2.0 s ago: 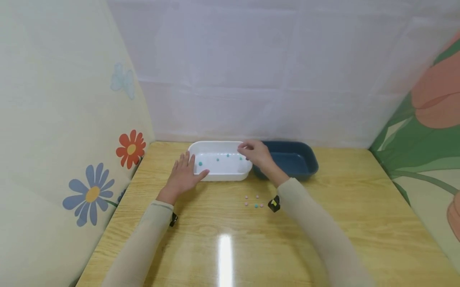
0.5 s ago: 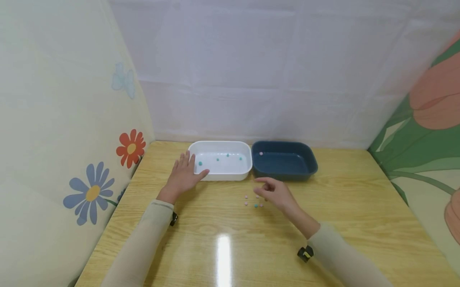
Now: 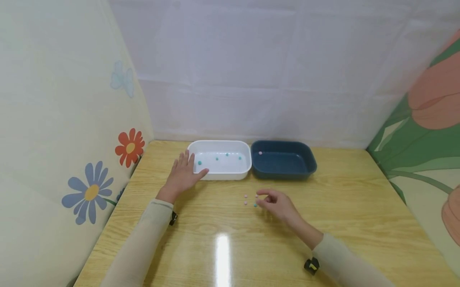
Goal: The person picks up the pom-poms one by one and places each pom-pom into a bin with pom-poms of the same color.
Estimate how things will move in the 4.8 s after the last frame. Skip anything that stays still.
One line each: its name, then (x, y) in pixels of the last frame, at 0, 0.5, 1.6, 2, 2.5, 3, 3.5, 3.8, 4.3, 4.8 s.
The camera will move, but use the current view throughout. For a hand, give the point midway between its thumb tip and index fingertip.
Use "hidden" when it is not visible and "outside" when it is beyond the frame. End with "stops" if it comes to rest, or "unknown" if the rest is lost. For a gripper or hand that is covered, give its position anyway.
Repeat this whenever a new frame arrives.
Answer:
teal pom-pom: (255, 205) (255, 205) (255, 205) (255, 205) (256, 207) (255, 207) (254, 202) (251, 197) (248, 186) (244, 168)
right hand: (249, 198) (247, 205) (246, 207) (246, 207) (247, 209) (247, 209) (245, 204) (244, 198) (239, 187) (236, 168)

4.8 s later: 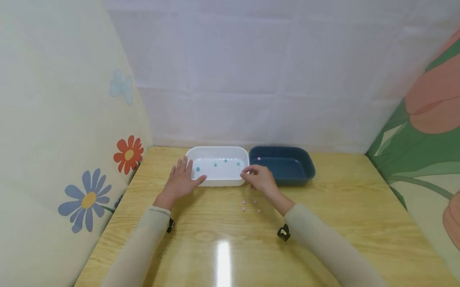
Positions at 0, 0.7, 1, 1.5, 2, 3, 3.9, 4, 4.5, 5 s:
teal pom-pom: (242, 174) (235, 162) (233, 161) (232, 159) (231, 160) (208, 169) stops
right hand: (234, 174) (227, 162) (225, 161) (224, 159) (223, 158) (225, 153) (235, 151) (236, 152) (245, 156) (255, 161)

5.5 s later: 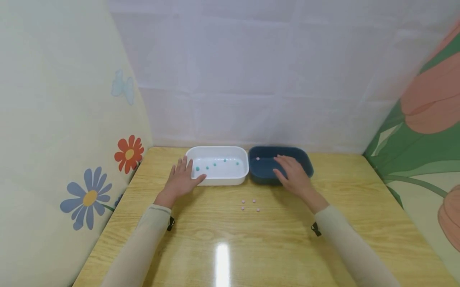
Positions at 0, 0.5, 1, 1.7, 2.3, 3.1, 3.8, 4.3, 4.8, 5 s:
left hand: (190, 167) (189, 165) (194, 165) (209, 174) (224, 189) (236, 208) stops
right hand: (266, 165) (281, 162) unknown

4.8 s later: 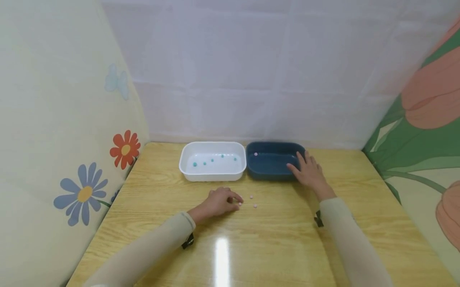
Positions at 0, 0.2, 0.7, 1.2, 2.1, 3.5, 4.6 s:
pink pom-pom: (240, 204) (240, 204) (240, 204) (242, 194) (249, 178) (260, 152) (256, 168)
left hand: (234, 206) (234, 206) (233, 206) (235, 195) (242, 179) (254, 154) (256, 151)

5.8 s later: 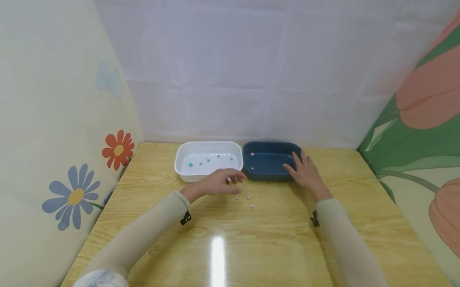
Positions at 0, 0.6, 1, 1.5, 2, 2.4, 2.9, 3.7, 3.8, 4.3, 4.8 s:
left hand: (236, 184) (231, 195) (231, 198) (231, 199) (230, 199) (230, 199) (231, 199) (230, 200) (230, 200) (231, 200) (234, 196)

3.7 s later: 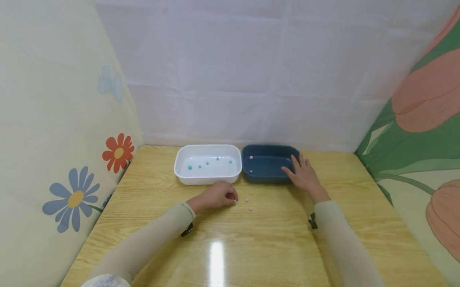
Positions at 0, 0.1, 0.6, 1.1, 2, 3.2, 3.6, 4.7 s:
pink pom-pom: (236, 201) (236, 201) (237, 201) (240, 196) (248, 184) (259, 168) (260, 162) (255, 168)
left hand: (229, 202) (229, 203) (230, 203) (233, 199) (241, 186) (252, 169) (252, 163) (253, 158)

